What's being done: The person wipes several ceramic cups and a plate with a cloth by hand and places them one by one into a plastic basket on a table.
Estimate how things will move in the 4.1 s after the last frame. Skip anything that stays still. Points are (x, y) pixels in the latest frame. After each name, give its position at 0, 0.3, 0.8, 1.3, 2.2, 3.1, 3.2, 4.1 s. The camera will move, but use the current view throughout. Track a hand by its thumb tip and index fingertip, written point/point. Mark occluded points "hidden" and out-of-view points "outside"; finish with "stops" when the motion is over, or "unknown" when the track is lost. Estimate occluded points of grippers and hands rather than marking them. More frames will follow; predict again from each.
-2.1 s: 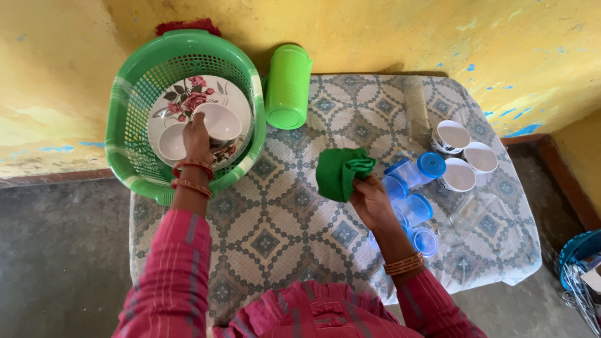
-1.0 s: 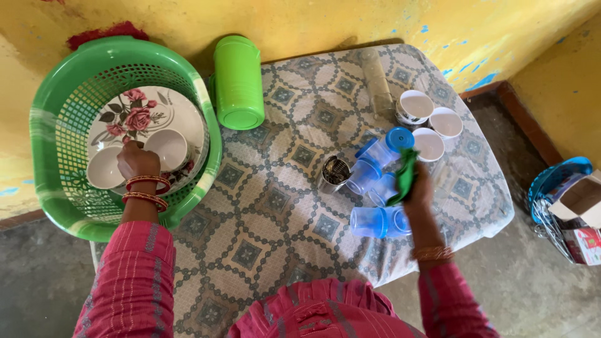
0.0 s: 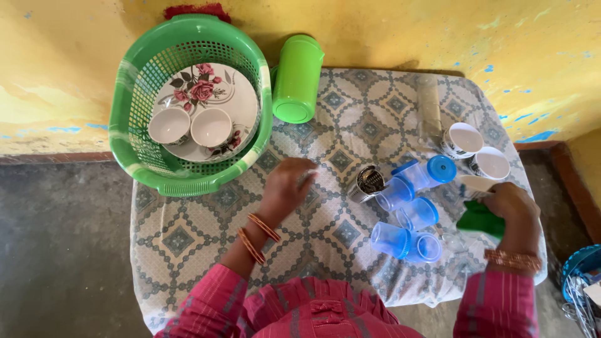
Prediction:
green cloth: (481, 220) (414, 238) (339, 165) (340, 166) (339, 180) (342, 172) (340, 173) (346, 174)
white ceramic cup with leaf pattern: (478, 188) (381, 199) (314, 166) (318, 176) (325, 194) (329, 194) (328, 195) (333, 199)
left hand: (316, 173)/(318, 168) (372, 224)/(381, 196) (298, 161)/(312, 160) (318, 167)/(329, 161) (341, 207)/(343, 183) (345, 217)/(343, 198) (347, 212)/(348, 194) (348, 222)/(348, 201)
right hand: (479, 200)/(485, 192) (392, 215)/(387, 204) (323, 195)/(322, 177) (335, 173)/(327, 157) (328, 190)/(345, 152) (331, 185)/(337, 160) (329, 186)/(335, 160) (340, 186)/(343, 162)

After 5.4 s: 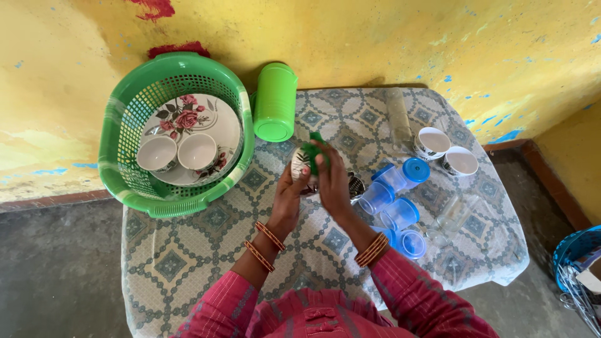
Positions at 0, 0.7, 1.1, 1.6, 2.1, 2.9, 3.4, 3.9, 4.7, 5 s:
green cloth: (312, 153) (317, 171) (338, 178) (339, 170) (318, 184) (308, 198) (340, 162) (301, 177) (326, 165) (326, 165)
white ceramic cup with leaf pattern: (303, 168) (292, 170) (310, 176) (309, 179) (307, 180) (308, 182) (304, 176) (306, 196) (315, 181) (314, 179)
left hand: (304, 170)/(306, 156) (274, 163)/(287, 159) (281, 154)/(306, 158) (297, 163)/(316, 170) (302, 163)/(310, 164) (297, 161)/(315, 175) (282, 158)/(303, 160) (285, 164)/(305, 171) (331, 205)/(316, 161) (325, 200)/(309, 167)
right hand: (323, 157)/(314, 143) (325, 181)/(312, 166) (338, 164)/(326, 160) (337, 162)/(344, 148) (309, 194)/(311, 186) (303, 200)/(305, 180) (331, 167)/(339, 149) (312, 181)/(301, 160) (335, 173)/(324, 157) (333, 167)/(325, 155)

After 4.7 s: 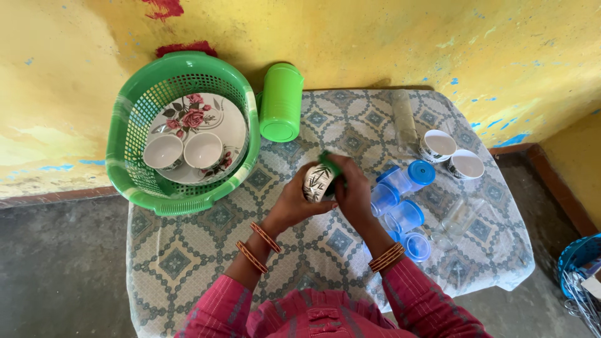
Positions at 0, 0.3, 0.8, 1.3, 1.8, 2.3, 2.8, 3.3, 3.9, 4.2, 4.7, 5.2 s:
green cloth: (330, 167) (329, 167) (322, 173) (314, 178) (320, 170) (327, 173) (325, 164) (319, 168) (312, 179) (309, 184) (300, 185) (307, 197)
white ceramic cup with leaf pattern: (318, 183) (317, 181) (315, 186) (312, 190) (312, 183) (310, 173) (309, 178) (305, 181) (304, 176) (301, 184) (298, 193) (297, 173)
left hand: (334, 207)/(319, 163) (327, 202)/(312, 169) (317, 205)/(310, 174) (313, 202)/(306, 174) (313, 195)/(306, 167) (317, 189)/(305, 161) (316, 193)/(304, 166) (317, 197)/(298, 174) (308, 179)/(300, 162) (301, 174)/(299, 164) (299, 168)/(303, 171) (290, 165)/(293, 157)
right hand: (339, 175)/(328, 159) (336, 169)/(328, 157) (329, 175)/(320, 164) (325, 179)/(312, 169) (329, 176)/(321, 160) (325, 169)/(325, 152) (331, 172)/(323, 154) (322, 173)/(318, 154) (304, 182)/(307, 170) (307, 186)/(309, 175) (303, 192)/(300, 181) (310, 191)/(302, 182)

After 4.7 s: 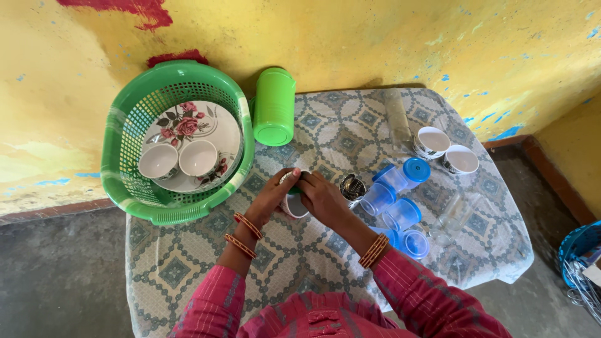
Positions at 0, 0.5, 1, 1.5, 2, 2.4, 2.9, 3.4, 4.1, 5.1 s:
green cloth: (297, 187) (304, 199) (315, 217) (331, 176) (306, 174) (315, 163) (316, 160) (312, 164) (328, 182) (313, 204)
white ceramic cup with leaf pattern: (295, 195) (293, 176) (303, 187) (296, 191) (298, 187) (309, 179) (315, 182) (310, 185) (302, 186) (299, 193)
left hand: (295, 171)/(300, 173) (286, 168)/(289, 160) (279, 171)/(296, 180) (278, 176)/(288, 183) (281, 176)/(293, 177) (307, 183)/(310, 180) (315, 208)/(319, 189) (314, 209)/(313, 187) (285, 168)/(294, 163) (288, 172)/(301, 185)
right hand: (300, 195)/(296, 183) (307, 193)/(299, 184) (318, 210)/(311, 198) (340, 172)/(334, 157) (304, 172)/(302, 156) (323, 154)/(315, 157) (327, 156)/(319, 155) (318, 160)/(312, 159) (332, 176)/(318, 177) (305, 199)/(301, 193)

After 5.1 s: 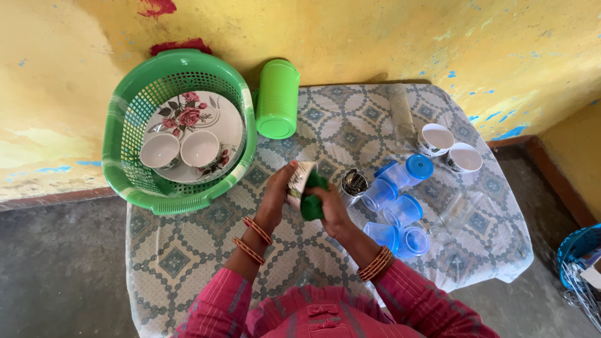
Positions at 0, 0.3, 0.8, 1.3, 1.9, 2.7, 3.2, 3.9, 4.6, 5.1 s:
green cloth: (314, 195) (295, 196) (308, 189) (325, 180) (326, 178) (321, 177) (322, 181) stops
white ceramic cup with leaf pattern: (300, 184) (300, 177) (309, 174) (309, 181) (309, 183) (303, 179) (305, 187) (298, 183) (311, 193) (298, 190)
left hand: (290, 163)/(302, 177) (280, 157)/(300, 167) (287, 159)/(314, 172) (304, 168)/(307, 166) (319, 206)/(314, 161) (308, 198)/(299, 168) (310, 211)/(303, 164) (306, 197)/(297, 165) (317, 217)/(315, 169) (291, 178)/(300, 184)
right hand: (306, 191)/(302, 184) (291, 203)/(293, 195) (306, 188)/(306, 181) (323, 174)/(315, 179) (324, 164)/(318, 176) (318, 168)/(313, 180) (319, 169)/(309, 177) (312, 176)/(306, 185) (320, 167)/(312, 178) (320, 179)/(309, 179)

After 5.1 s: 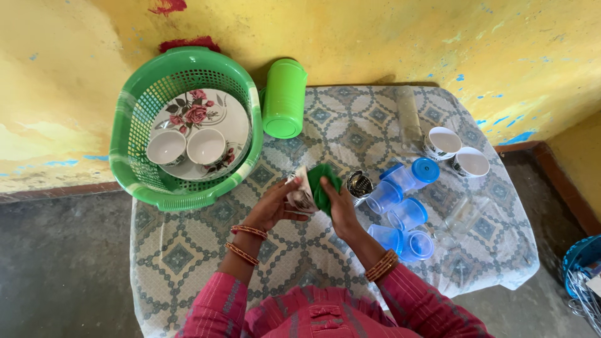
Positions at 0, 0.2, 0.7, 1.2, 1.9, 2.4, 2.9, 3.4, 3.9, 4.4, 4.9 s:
green cloth: (323, 186) (323, 182) (345, 173) (335, 194) (397, 186) (451, 189) (475, 194) (472, 180) (348, 172) (329, 162) (338, 175)
white ceramic cup with leaf pattern: (301, 192) (307, 196) (255, 142) (187, 104) (191, 123) (199, 118) stops
white ceramic cup with leaf pattern: (470, 163) (470, 163) (470, 163) (470, 163) (470, 163) (477, 166) (473, 175) (426, 187) (323, 189) (325, 183) (333, 192)
left hand: (294, 179)/(304, 185) (298, 183)/(311, 193) (241, 135)/(244, 135) (190, 129)/(176, 121) (170, 116)/(160, 111) (360, 127)/(365, 129) (473, 179)/(486, 157) (426, 190)/(425, 183) (309, 176)/(316, 172) (315, 171)/(322, 177) (339, 196)/(340, 180)
right hand: (323, 181)/(313, 181) (319, 178)/(313, 180) (357, 166)/(352, 159) (340, 191)/(340, 183) (398, 184)/(404, 179) (448, 181)/(462, 174) (475, 191)/(477, 186) (478, 189)/(467, 171) (343, 178)/(339, 157) (332, 157)/(326, 158) (346, 168)/(343, 157)

